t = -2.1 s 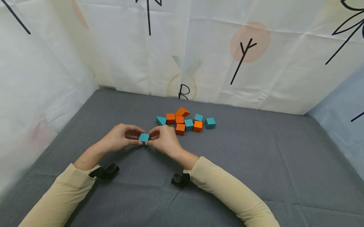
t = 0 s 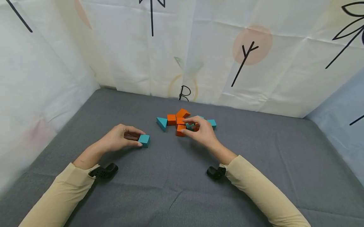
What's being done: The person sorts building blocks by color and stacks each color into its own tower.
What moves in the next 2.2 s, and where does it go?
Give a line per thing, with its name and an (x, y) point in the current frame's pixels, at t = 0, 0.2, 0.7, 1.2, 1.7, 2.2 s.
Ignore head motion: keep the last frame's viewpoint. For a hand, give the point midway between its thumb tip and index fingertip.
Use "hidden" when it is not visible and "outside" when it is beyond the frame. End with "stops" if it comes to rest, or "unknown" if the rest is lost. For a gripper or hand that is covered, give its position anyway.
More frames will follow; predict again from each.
right hand: (181, 126) (183, 126) (186, 125) (188, 125) (188, 125) (187, 121)

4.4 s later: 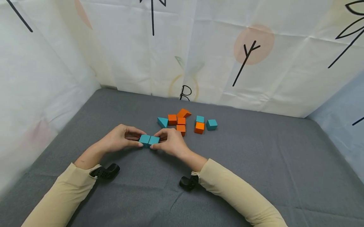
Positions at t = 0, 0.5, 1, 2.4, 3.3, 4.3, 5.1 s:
right hand: (151, 143) (150, 142) (157, 139) (187, 122) (195, 119) stops

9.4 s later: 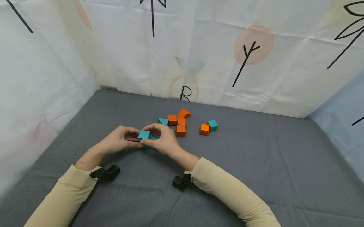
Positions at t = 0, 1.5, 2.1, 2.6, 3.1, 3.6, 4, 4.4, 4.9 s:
right hand: (141, 136) (176, 130) (192, 123) (203, 122) (210, 121) (210, 123) (211, 126) (214, 126) (216, 121)

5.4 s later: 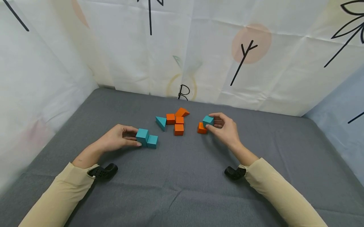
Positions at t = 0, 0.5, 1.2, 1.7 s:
teal cube block: (208, 122) (197, 123) (179, 128) (165, 134)
right hand: (207, 121) (197, 123) (178, 129) (165, 136)

